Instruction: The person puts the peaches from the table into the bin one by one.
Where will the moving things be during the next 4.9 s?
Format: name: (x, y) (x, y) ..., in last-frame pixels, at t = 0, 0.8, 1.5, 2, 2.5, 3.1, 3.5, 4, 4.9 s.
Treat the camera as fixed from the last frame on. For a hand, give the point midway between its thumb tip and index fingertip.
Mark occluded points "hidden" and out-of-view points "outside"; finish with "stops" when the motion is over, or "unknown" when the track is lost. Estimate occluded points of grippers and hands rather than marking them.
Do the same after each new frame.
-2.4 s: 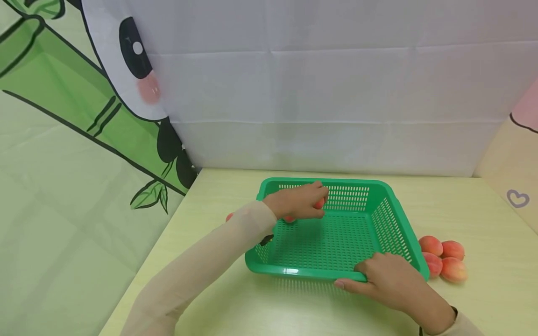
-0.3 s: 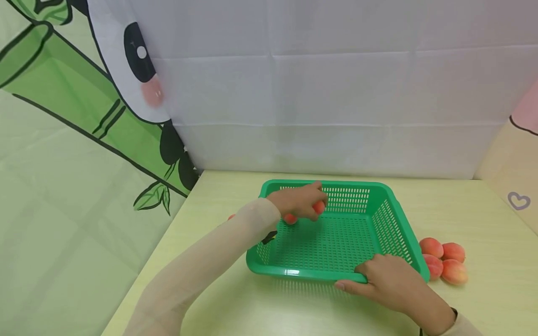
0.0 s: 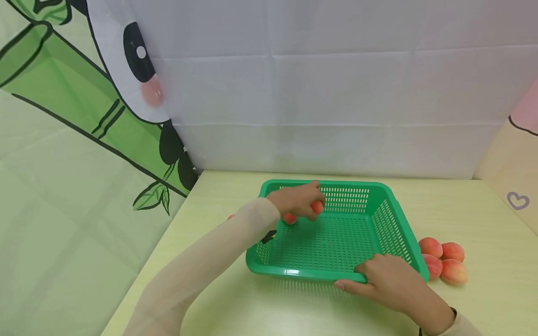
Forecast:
small peach: (317, 207) (317, 210) (317, 213) (316, 217) (315, 217) stops

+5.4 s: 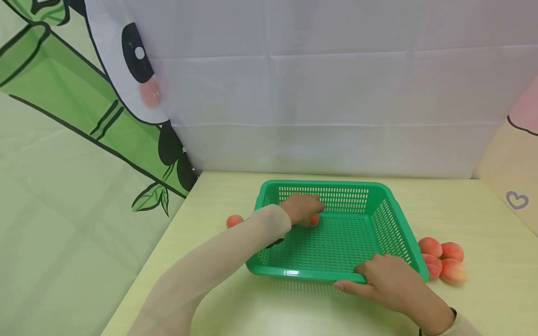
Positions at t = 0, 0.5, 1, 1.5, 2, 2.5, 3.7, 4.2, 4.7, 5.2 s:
small peach: hidden hidden (239, 238) (239, 238) (239, 238) (239, 238) hidden hidden (237, 224) (234, 212)
left hand: (307, 216) (311, 185) (270, 157) (247, 181) (242, 205) (239, 225) (245, 242) (245, 241) (234, 230) (228, 216)

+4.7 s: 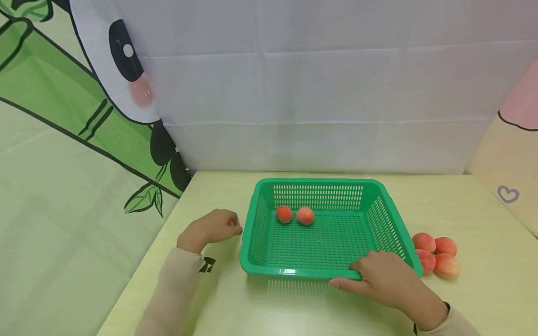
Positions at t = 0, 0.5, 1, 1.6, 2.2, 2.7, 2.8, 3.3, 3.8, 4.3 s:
small peach: (231, 223) (228, 211) (227, 201) (232, 195) (242, 184) (248, 177) (248, 177) (252, 175) (257, 176) (264, 176)
left hand: (229, 229) (222, 215) (224, 202) (235, 193) (244, 178) (250, 174) (251, 174) (254, 174) (259, 175) (265, 177)

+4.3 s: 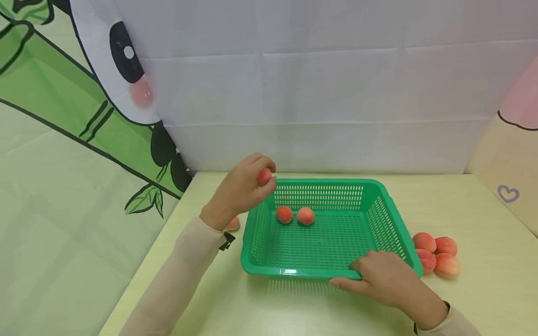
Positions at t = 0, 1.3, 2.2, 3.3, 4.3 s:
small peach: (264, 176) (282, 180) (293, 185) (301, 194) (306, 198)
left hand: (265, 177) (280, 182) (292, 189) (295, 197) (301, 204)
right hand: (341, 283) (341, 283) (341, 283) (341, 281) (347, 274)

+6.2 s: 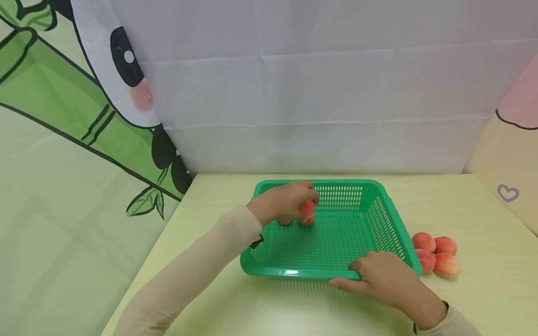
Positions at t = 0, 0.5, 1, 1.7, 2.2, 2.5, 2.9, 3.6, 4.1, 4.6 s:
small peach: (308, 207) (310, 209) (317, 211) (321, 211) (322, 212) (322, 211) (324, 211) (325, 212) (328, 215) (331, 208)
left hand: (305, 215) (305, 215) (310, 213) (314, 213) (317, 212) (318, 213) (319, 212) (319, 211) (321, 213) (320, 208)

